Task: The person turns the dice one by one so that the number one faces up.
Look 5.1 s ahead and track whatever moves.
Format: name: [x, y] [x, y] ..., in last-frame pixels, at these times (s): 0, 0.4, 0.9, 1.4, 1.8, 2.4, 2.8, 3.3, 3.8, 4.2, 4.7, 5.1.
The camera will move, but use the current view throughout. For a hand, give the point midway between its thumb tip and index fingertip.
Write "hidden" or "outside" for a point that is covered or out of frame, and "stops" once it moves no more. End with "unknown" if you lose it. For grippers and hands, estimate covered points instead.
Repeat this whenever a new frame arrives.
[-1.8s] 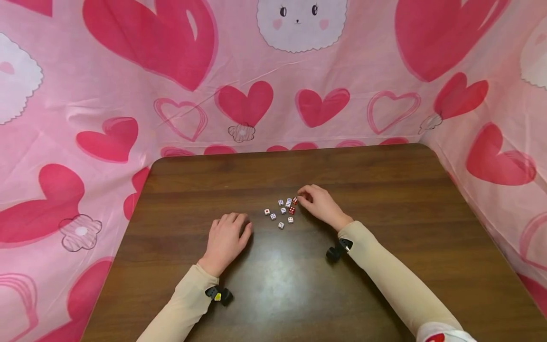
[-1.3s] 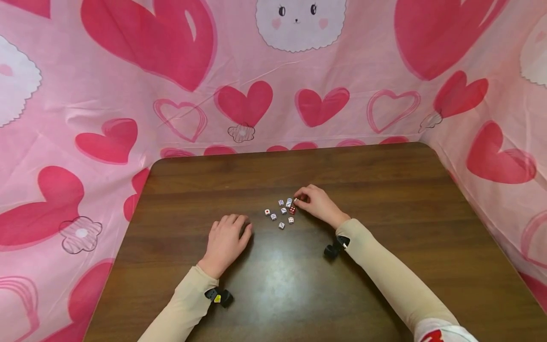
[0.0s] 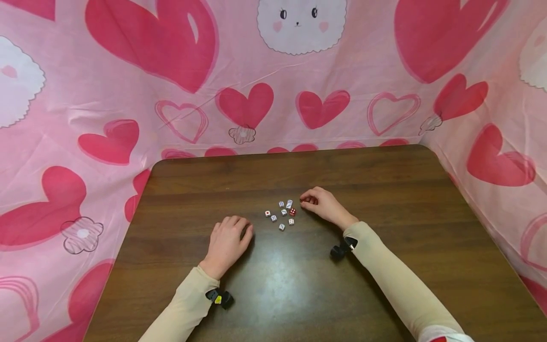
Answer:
red die: [302, 201] [302, 202] [302, 201] [302, 202] [302, 203] [302, 203] [302, 203] [304, 207] [306, 220] [307, 231] stops
left hand: [250, 230] [250, 231] [251, 231] [251, 231] [251, 231] [252, 232] [252, 233] [253, 232] [254, 233] [255, 233] [257, 231] [261, 219]
right hand: [301, 204] [302, 206] [302, 205] [301, 205] [302, 206] [302, 207] [303, 207] [305, 211] [307, 224] [308, 235] stops

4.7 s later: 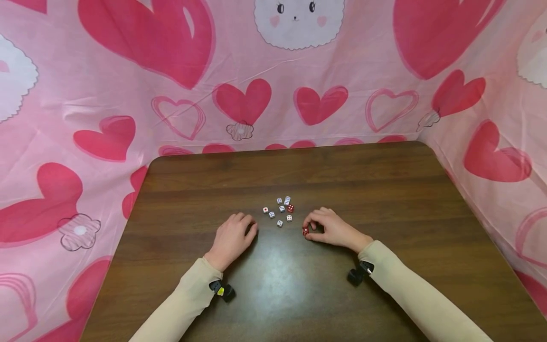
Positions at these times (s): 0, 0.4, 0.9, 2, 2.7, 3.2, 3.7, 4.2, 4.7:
white die: [266, 210] [266, 210] [266, 210] [265, 211] [265, 211] [265, 213] [262, 220] [268, 231] [274, 234]
left hand: [255, 227] [259, 216] [267, 212] [266, 213] [266, 214] [264, 216] [262, 224] [268, 236] [274, 238]
right hand: [306, 235] [305, 235] [305, 235] [304, 234] [305, 234] [304, 234] [304, 234] [302, 236] [296, 240]

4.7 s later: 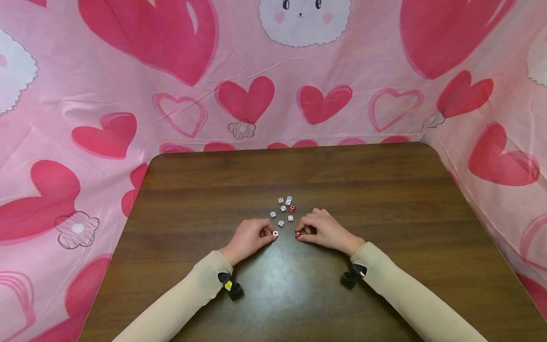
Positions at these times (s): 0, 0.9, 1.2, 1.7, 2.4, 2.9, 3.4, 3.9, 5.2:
red die: [297, 234] [286, 236] stops
right hand: [297, 240] [286, 242] [286, 243] [292, 222] [288, 222] stops

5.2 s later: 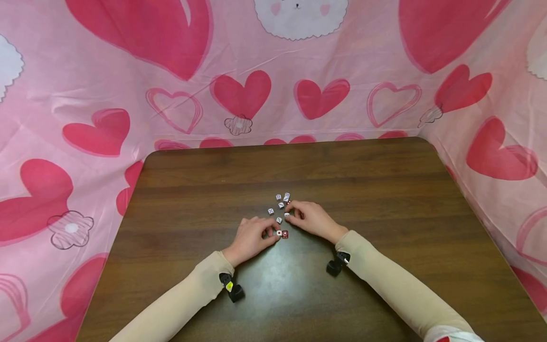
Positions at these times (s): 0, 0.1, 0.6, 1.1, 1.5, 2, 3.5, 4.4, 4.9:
white die: [287, 215] [286, 215] [287, 214] [277, 214] [277, 214] [284, 215] [290, 227] [290, 234] [290, 234]
left hand: [279, 237] [280, 237] [280, 237] [280, 237] [280, 237] [280, 237] [279, 238] [275, 234] [268, 213]
right hand: [285, 218] [285, 218] [286, 216] [284, 215] [278, 215] [282, 218] [291, 232] [290, 238] [290, 238]

